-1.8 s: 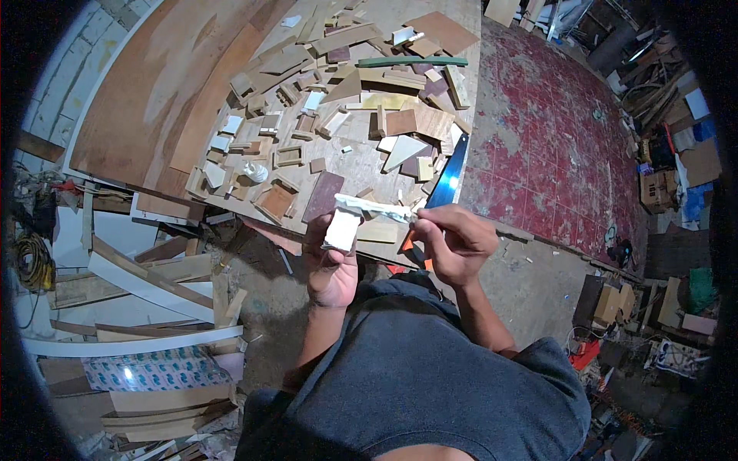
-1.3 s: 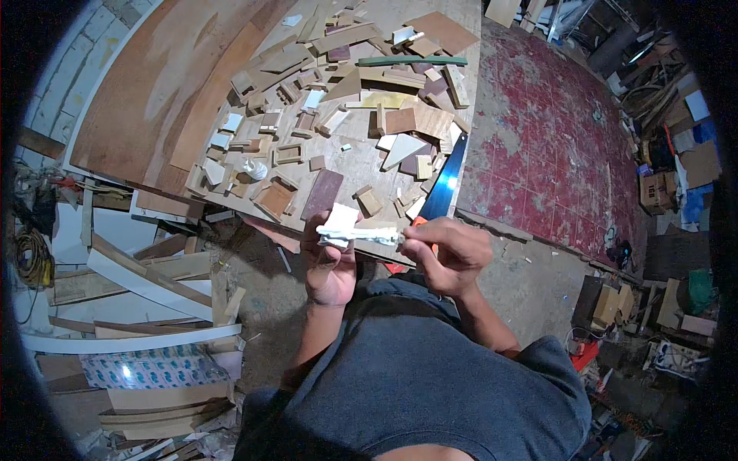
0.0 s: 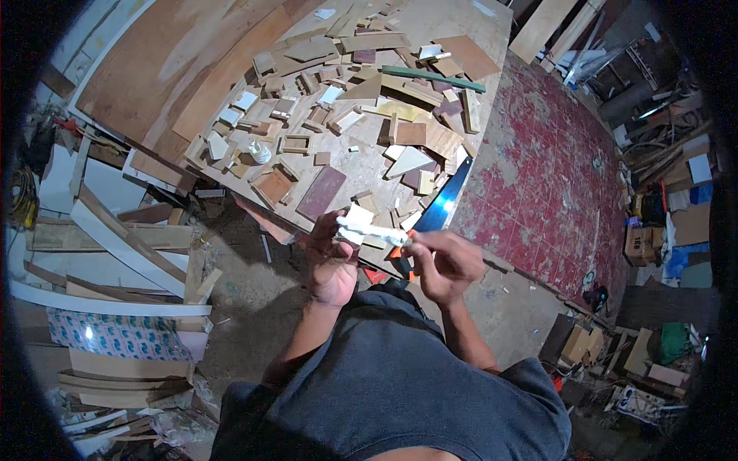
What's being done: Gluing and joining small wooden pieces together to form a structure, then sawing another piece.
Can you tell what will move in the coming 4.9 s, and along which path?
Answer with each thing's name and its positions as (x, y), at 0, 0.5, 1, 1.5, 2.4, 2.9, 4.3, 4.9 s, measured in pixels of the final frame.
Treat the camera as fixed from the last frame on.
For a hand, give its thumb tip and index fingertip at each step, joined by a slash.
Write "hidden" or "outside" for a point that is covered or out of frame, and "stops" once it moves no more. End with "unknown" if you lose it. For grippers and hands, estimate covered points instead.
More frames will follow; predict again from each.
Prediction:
glue-coated spreader stick: (374, 233) (320, 188) (263, 146) (262, 147) stops
small wooden block with white face: (355, 224) (295, 211) (233, 229) (226, 253) (261, 229) (273, 210) (356, 172) (356, 175)
small joined wooden structure: (367, 202) hidden hidden hidden (373, 208) (368, 191) (380, 191) (377, 195)
left hand: (346, 247)/(338, 210) (288, 232)/(285, 204) (225, 241)/(232, 226) (218, 263)/(220, 250) (252, 240)/(251, 223) (274, 225)/(263, 199) (351, 179)/(349, 160) (352, 181)/(351, 160)
right hand: (415, 239)/(417, 235) (355, 202)/(351, 200) (273, 145)/(274, 142) (263, 152)/(270, 147) (363, 217)/(383, 204) (354, 196)/(362, 190) (360, 208)/(371, 182) (361, 206)/(370, 185)

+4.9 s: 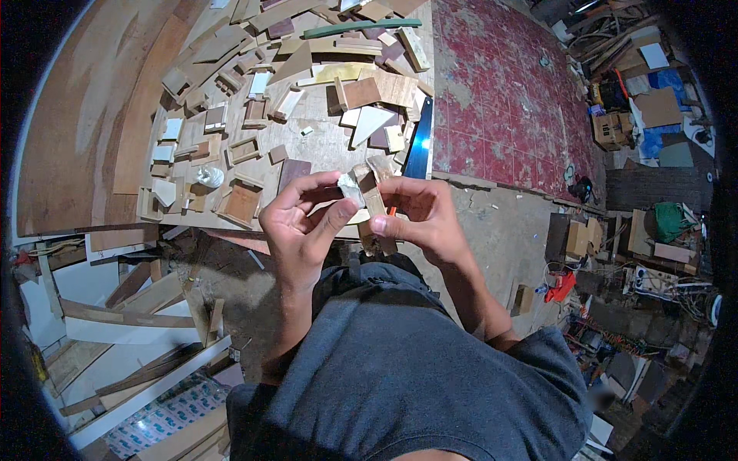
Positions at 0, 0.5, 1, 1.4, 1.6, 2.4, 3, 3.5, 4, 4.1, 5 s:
small wooden block with white face: (351, 191) (364, 207) (367, 214) (362, 218) (360, 220) (344, 213) (341, 199) (330, 198) (324, 204) stops
small joined wooden structure: (372, 194) (392, 206) (396, 215) (391, 222) (389, 225) (369, 217) (369, 207) (359, 203) (355, 207) (355, 206) (344, 202)
left hand: (352, 203)/(336, 174) (370, 229)/(344, 183) (372, 234)/(352, 195) (369, 236)/(347, 200) (366, 240)/(342, 197) (329, 231)/(321, 206) (321, 225)/(317, 201) (315, 222)/(316, 206) (321, 221)/(311, 195) (321, 221)/(312, 195) (333, 210)/(330, 203)
right hand: (371, 226)/(366, 192) (405, 227)/(364, 217) (412, 232)/(365, 226) (408, 238)/(360, 230) (405, 239)/(358, 235) (367, 245)/(363, 206) (363, 231)/(361, 195) (357, 231)/(355, 193) (351, 240)/(353, 200) (351, 240)/(353, 200) (345, 229)/(358, 189)

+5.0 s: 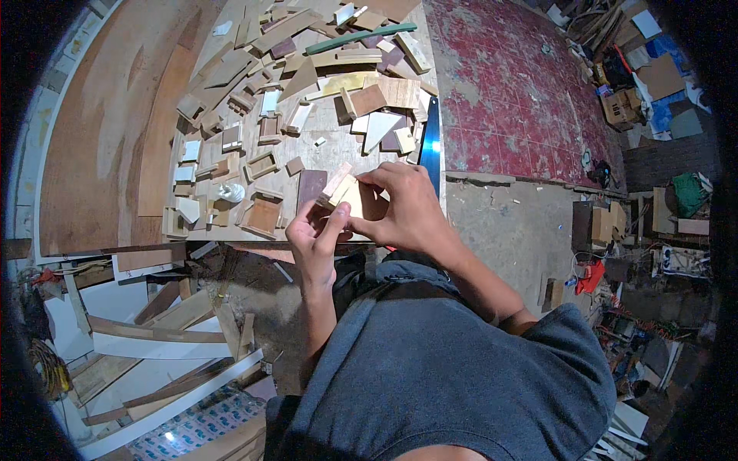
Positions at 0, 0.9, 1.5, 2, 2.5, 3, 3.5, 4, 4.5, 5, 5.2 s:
thin brown wooden slat: hidden hidden hidden (391, 188) (392, 189) (384, 193) (375, 201) (375, 217) (377, 221) (371, 203) (369, 201)
left hand: (342, 204)/(340, 199) (280, 268)/(279, 263) (279, 264)/(278, 261) (288, 256)/(287, 253) (287, 262)/(296, 265) (290, 260)/(301, 264) (357, 243)/(346, 220) (364, 233)/(363, 220) (363, 235)/(360, 227) (364, 218)/(360, 211) (357, 227)/(352, 220)
right hand: (355, 221)/(365, 184) (350, 196)/(356, 177) (349, 196)/(359, 174) (405, 206)/(413, 199) (394, 196)/(402, 196) (387, 197)/(395, 198) (375, 214)/(375, 219) (380, 226)/(378, 221) (390, 219)/(387, 207) (380, 200)/(378, 195) (380, 196)/(378, 191)

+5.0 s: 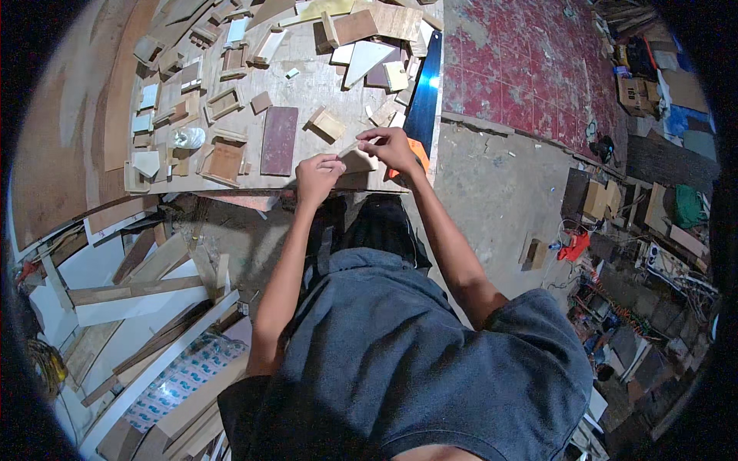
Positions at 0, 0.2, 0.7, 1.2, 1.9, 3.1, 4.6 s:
thin brown wooden slat: (348, 150) (348, 145) (345, 140) (343, 136) (343, 137) (344, 144) (333, 210)
left hand: (340, 166)/(336, 157) (332, 174)/(327, 165) (319, 188)/(315, 183) (319, 191)/(315, 187) (318, 191)/(315, 188) (323, 187)/(318, 180) (314, 215)/(319, 213)
right hand: (360, 147)/(358, 139) (362, 138)/(360, 133) (355, 135)/(353, 130) (352, 133)/(349, 129) (351, 130)/(348, 126) (360, 132)/(357, 130) (348, 215)/(344, 191)

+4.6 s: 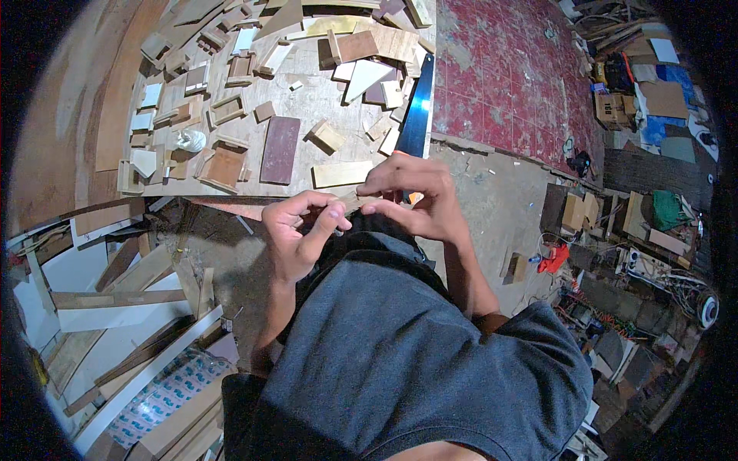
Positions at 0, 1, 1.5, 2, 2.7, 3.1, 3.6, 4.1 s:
thin brown wooden slat: (352, 203) (359, 198) (370, 127) (404, 110) stops
pale rectangular plywood piece: (392, 93) (392, 93) (392, 93) (392, 93) (392, 93) (383, 87) (399, 83) (456, 118)
left hand: (336, 206)/(339, 206) (356, 202)/(353, 182) (315, 218)/(313, 209) (314, 215)/(314, 219) (377, 212)/(372, 209) (372, 228)/(367, 226) (372, 226)/(368, 223) (399, 182)/(391, 174)
right hand: (369, 206)/(367, 183) (377, 200)/(380, 191) (368, 126)/(374, 125) (396, 122)/(405, 116) (385, 107)/(387, 106) (375, 108)/(386, 90) (385, 102)/(389, 96) (435, 123)/(434, 136)

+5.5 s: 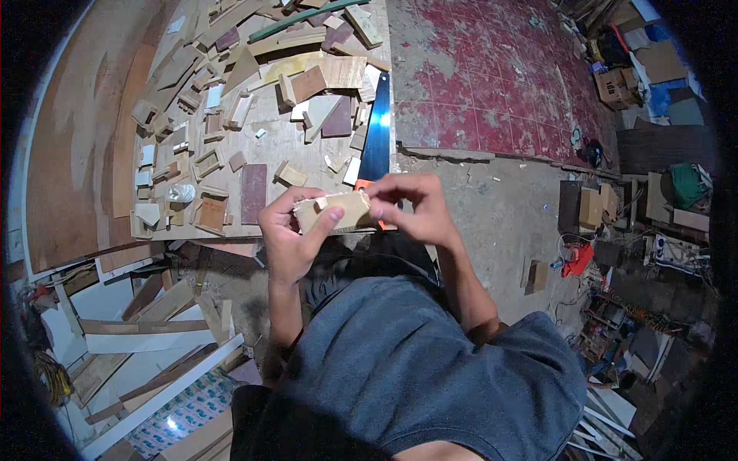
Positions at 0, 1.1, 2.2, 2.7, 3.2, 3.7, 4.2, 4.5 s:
pale rectangular plywood piece: (334, 211) (310, 215) (388, 182) (396, 181) stops
hand saw with orange handle: (375, 154) (398, 171) (431, 184) (410, 183) (402, 184) (410, 180) stops
left hand: (337, 210)/(327, 199) (321, 206)/(317, 199) (388, 189)/(379, 182) (390, 195)/(378, 182) (390, 172)/(384, 169) (391, 169)/(391, 165) stops
right hand: (373, 202)/(367, 195) (395, 220)/(403, 215) (430, 212)/(431, 208) (402, 198)/(407, 193) (395, 198)/(400, 196) (404, 195)/(407, 197) (411, 207)/(408, 219) (406, 203)/(404, 214)

